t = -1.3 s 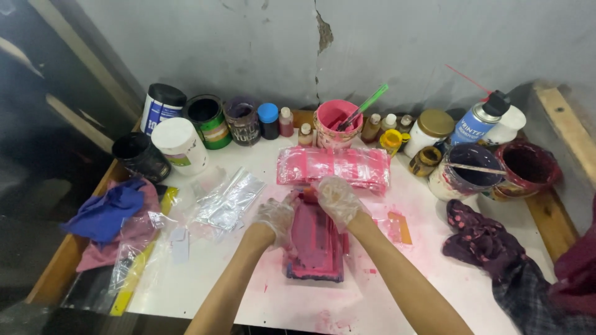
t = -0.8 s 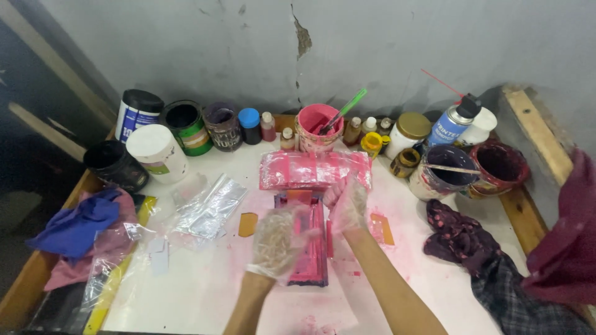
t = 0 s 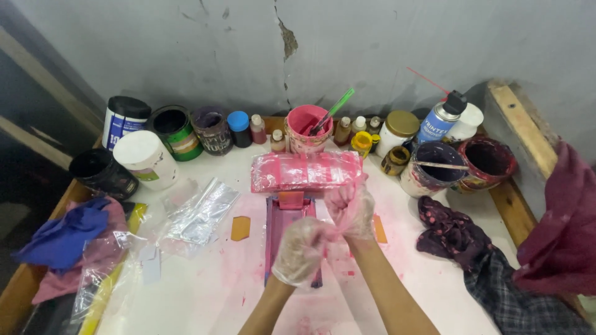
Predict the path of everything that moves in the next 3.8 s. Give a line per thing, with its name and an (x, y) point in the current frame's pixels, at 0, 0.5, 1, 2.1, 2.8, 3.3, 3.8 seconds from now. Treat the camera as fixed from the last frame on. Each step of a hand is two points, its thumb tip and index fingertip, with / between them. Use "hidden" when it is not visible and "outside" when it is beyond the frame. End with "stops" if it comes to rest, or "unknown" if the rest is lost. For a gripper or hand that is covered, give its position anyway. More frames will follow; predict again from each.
pink ink-stained screen printing frame: (287, 233) (287, 233) (290, 239) (271, 236) (274, 250) (304, 275) (322, 300)
small orange squeegee with pink ink: (292, 200) (292, 200) (288, 199) (330, 207) (316, 209) (313, 250) (333, 289)
left hand: (324, 233)/(334, 237) (264, 204)/(260, 191) (276, 220)/(265, 217) (247, 225)/(241, 225) (262, 229)/(253, 226) (296, 246)/(290, 241) (320, 265)/(320, 262)
right hand: (365, 174)/(354, 197) (304, 185)/(303, 181) (297, 193)/(299, 191) (335, 213)/(336, 208) (326, 211)/(325, 204) (320, 236)/(324, 233) (340, 276)/(344, 278)

